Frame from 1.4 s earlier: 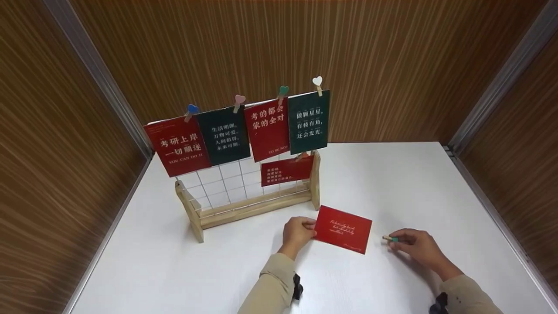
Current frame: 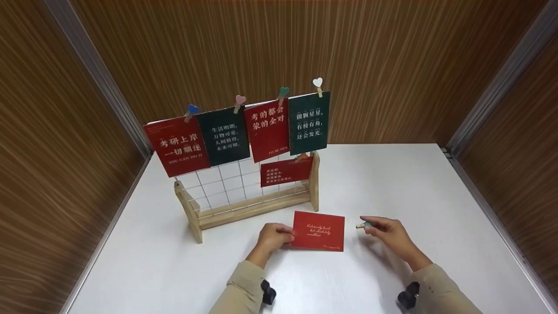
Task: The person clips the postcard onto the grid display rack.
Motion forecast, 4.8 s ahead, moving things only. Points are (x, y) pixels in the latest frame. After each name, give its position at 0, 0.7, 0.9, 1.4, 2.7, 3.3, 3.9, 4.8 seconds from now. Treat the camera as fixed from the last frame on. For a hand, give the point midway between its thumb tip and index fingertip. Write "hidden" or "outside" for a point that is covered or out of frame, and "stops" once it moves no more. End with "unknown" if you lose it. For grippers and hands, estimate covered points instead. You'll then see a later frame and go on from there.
red postcard with white cursive writing: (318, 231) (293, 227) (286, 225) (269, 222) (233, 202) (225, 192) stops
small wooden clip with green heart: (364, 226) (337, 223) (330, 223) (318, 220) (279, 201) (263, 183) (252, 169) (247, 167)
left hand: (298, 234) (274, 233) (266, 231) (249, 230) (213, 213) (205, 204) (205, 201) (205, 199)
right hand: (368, 221) (340, 221) (333, 221) (322, 216) (285, 199) (270, 178) (260, 166) (254, 164)

